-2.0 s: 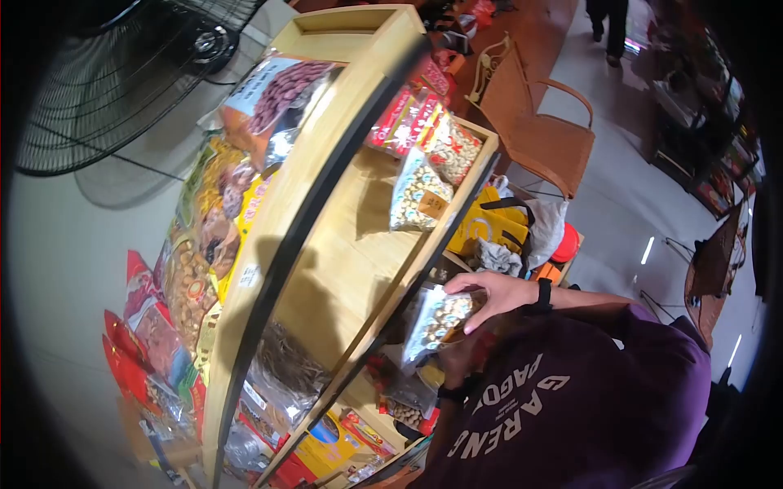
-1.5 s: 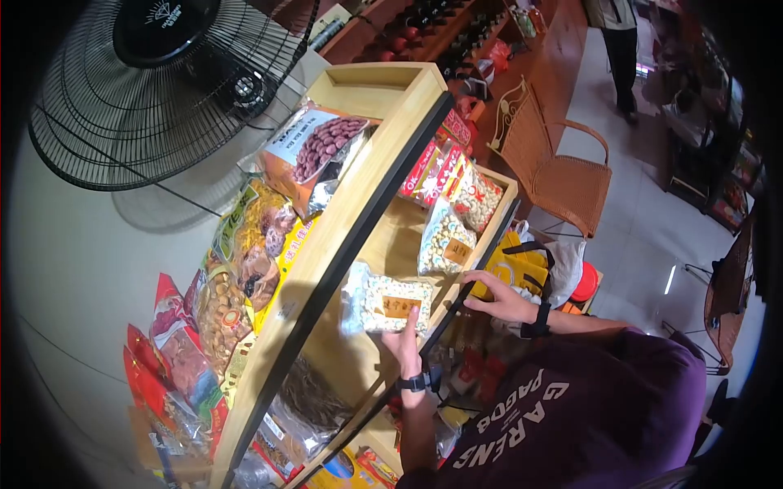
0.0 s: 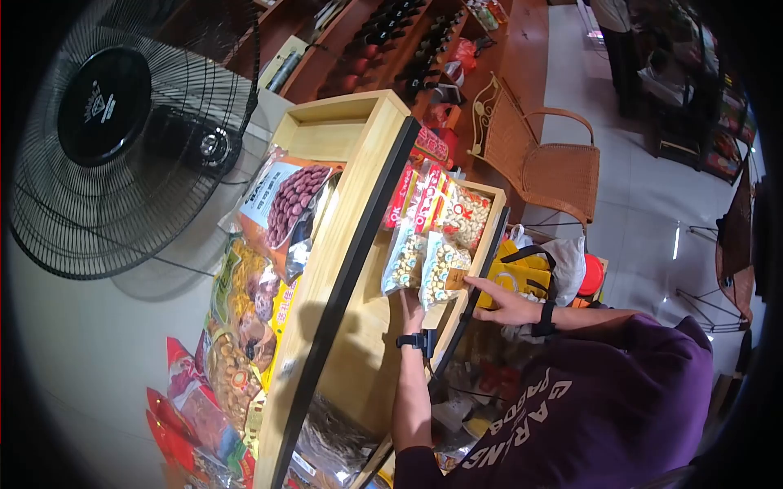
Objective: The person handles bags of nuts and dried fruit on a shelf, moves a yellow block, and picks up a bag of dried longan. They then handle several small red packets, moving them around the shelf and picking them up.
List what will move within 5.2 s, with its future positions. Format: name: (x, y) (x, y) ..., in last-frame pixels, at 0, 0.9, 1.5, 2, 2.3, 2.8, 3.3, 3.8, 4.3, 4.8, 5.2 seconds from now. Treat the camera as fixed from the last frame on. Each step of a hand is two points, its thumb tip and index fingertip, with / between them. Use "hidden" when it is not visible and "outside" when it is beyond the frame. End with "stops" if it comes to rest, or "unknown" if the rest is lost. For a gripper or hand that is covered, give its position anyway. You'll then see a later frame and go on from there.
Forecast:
pale blue bag of lotus seeds: hidden hidden hidden hidden hidden hidden (500, 333) (479, 351) (496, 399) (495, 412) (408, 387)
left hand: (425, 290)/(410, 278) (480, 356)/(481, 353) (524, 412)/(523, 409) (544, 438)/(542, 435) (550, 445)/(547, 442) (556, 448)/(555, 445) (565, 447)/(564, 445) (552, 438)/(551, 435) (530, 420)/(520, 413) (519, 414)/(511, 404) (433, 389)/(410, 379)
right hand: (475, 316)/(466, 279) (513, 356)/(501, 347) (510, 380)/(498, 381) (493, 339)/(492, 339) (494, 338)/(494, 338) (495, 340)/(498, 341) (525, 322)/(518, 318) (481, 355)/(487, 351) (495, 392)/(500, 387) (485, 419)/(488, 415) (487, 362)/(483, 352)

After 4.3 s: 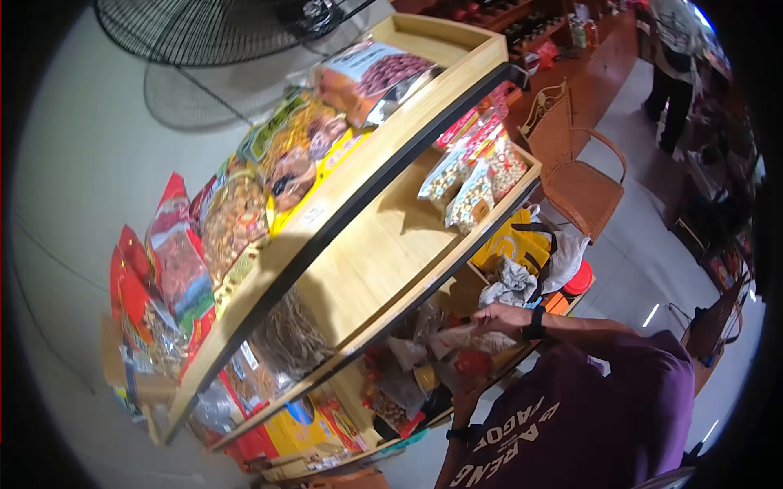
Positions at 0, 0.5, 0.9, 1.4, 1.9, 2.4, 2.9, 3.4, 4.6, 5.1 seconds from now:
pale blue bag of lotus seeds: (471, 199) (471, 199) (471, 199) (471, 199) (471, 199) (471, 199) (447, 186) stops
pale blue bag of lotus seeds: (444, 178) (444, 178) (444, 178) (444, 178) (444, 178) (444, 178) (415, 165) (415, 170) (420, 162) (420, 162)
pale blue bag of lotus seeds: (471, 341) (471, 349) (398, 296) (393, 188) (405, 169) (417, 164) hidden hidden hidden hidden
left hand: (484, 384)/(476, 374) (483, 368)/(478, 355) (420, 307)/(400, 291) (416, 208)/(401, 194) (414, 202)/(411, 200) (411, 195)/(399, 184) (408, 184)/(403, 173) (411, 199)/(399, 191) (435, 192)/(423, 193) (391, 187)/(389, 189)
right hand: (474, 333)/(478, 331) (475, 339)/(474, 340) (492, 286)/(491, 276) (534, 290)/(534, 276) (540, 296)/(536, 285) (487, 241)/(482, 209) (460, 219)/(447, 190) (467, 226)/(460, 194) (466, 213)/(463, 184) (473, 222)/(469, 191)

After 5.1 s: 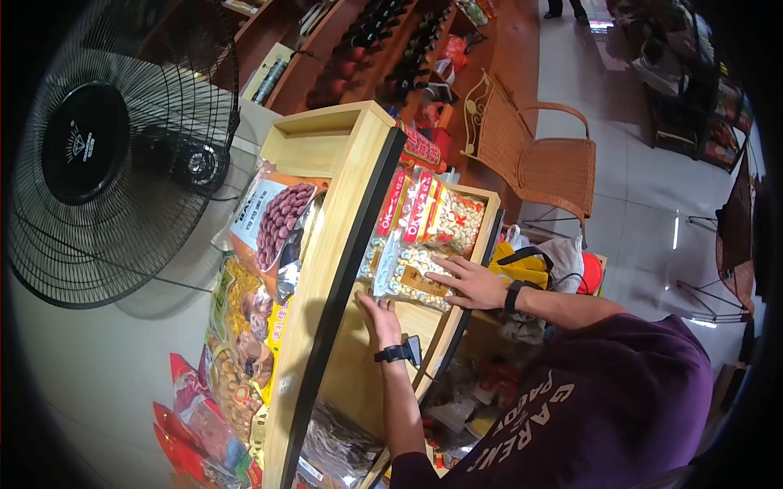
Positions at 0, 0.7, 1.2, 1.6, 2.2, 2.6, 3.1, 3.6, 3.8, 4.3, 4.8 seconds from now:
left hand: (357, 298)/(360, 291) (372, 279)/(387, 262) (434, 338)/(429, 327) (398, 316)/(396, 307) (431, 292)/(411, 292) (495, 391)/(497, 386) (529, 424)/(530, 421) (542, 414)/(545, 411) (547, 411)/(550, 410) (542, 420)/(532, 414) (528, 428)/(523, 419)
right hand: (448, 298)/(429, 274) (448, 304)/(428, 275) (447, 305)/(425, 276) (515, 331)/(502, 319) (545, 342)/(536, 334) (551, 382)/(547, 376) (547, 400)/(544, 395) (563, 389)/(561, 384) (569, 387)/(567, 383) (570, 401)/(570, 397) (561, 396)/(563, 391)

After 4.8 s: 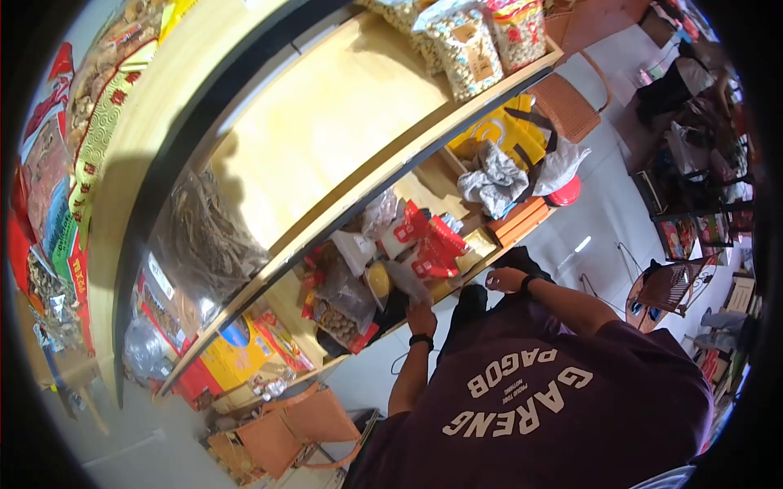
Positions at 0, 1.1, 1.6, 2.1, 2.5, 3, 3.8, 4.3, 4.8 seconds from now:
yellow block in clear wrap: (416, 293) (426, 322) (423, 314) (359, 220) (342, 182) (348, 173) stops
yellow block in clear wrap: (477, 248) (477, 248) (477, 248) (477, 248) (477, 248) (477, 248) (468, 243) (469, 249) (468, 268)
left hand: (428, 308)/(427, 294) (427, 342)/(412, 327) (423, 325)/(413, 311) (370, 233)/(337, 211) (353, 191)/(331, 169) (378, 182)/(343, 160) (377, 175)/(338, 157) stops
right hand: (486, 288)/(485, 284) (463, 300)/(459, 294) (439, 310)/(435, 294) (459, 305)/(451, 297) (471, 303)/(457, 292) (477, 292)/(474, 288) (470, 263)/(459, 233) (476, 265)/(468, 248) (472, 275)/(464, 264)

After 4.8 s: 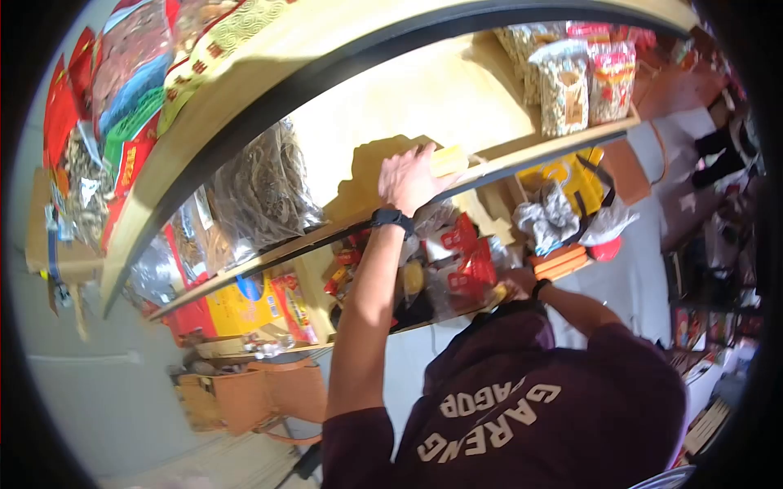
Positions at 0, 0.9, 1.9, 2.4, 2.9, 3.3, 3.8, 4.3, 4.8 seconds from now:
yellow block in clear wrap: (502, 291) (495, 126) (485, 147) (486, 145) (486, 148) (487, 145) (483, 146) (488, 145) (497, 152)
left hand: (461, 177)/(431, 151) (459, 179)/(431, 149) (461, 180)/(433, 149) (463, 178)/(434, 146) (462, 176)/(433, 149) (461, 179)/(438, 145) (464, 394)/(462, 392) (468, 416)/(465, 413) (431, 418)/(431, 413)
right hand: (502, 299)/(497, 287) (500, 149)/(499, 117) (486, 171)/(475, 139) (461, 127)/(476, 133) (468, 121)/(482, 129) (472, 121)/(484, 126) (471, 120)/(481, 124) (470, 135)/(482, 133) (458, 135)/(463, 128)

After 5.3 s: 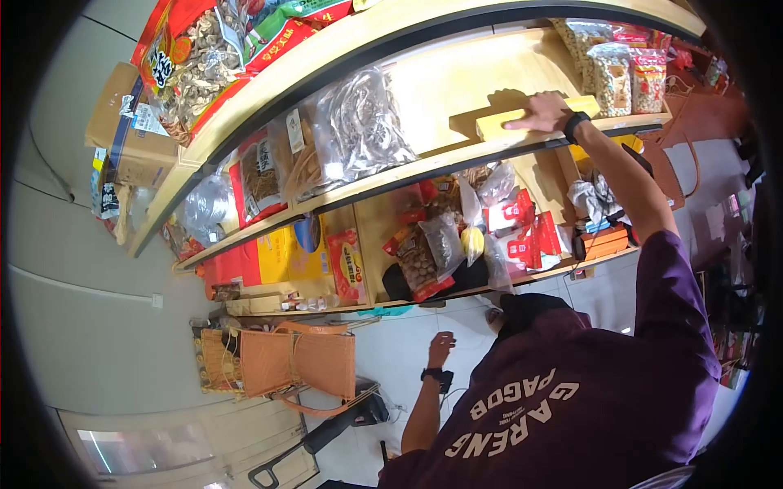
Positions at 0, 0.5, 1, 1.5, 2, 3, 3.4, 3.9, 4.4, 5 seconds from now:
red and orange bag of dried longan: (417, 260) (417, 260) (417, 260) (417, 258) (414, 257) (388, 277) (408, 233) (410, 119) (418, 125) (417, 135)
left hand: (450, 334)/(452, 333) (451, 332)/(453, 331) (431, 301)/(420, 297) (418, 273)/(404, 277) (424, 273)/(421, 266) (400, 303)/(382, 286) (420, 273)/(397, 247) (425, 155)/(400, 124) (429, 145)/(405, 125) (413, 214)/(396, 201)
right hand: (509, 129)/(532, 119) (532, 133)/(543, 113) (556, 210)/(558, 193) (524, 295)/(526, 293) (516, 330)/(519, 327) (447, 286)/(449, 271) (438, 273)/(444, 236) (448, 155)/(450, 113) (453, 145)/(452, 109) (467, 218)/(465, 200)

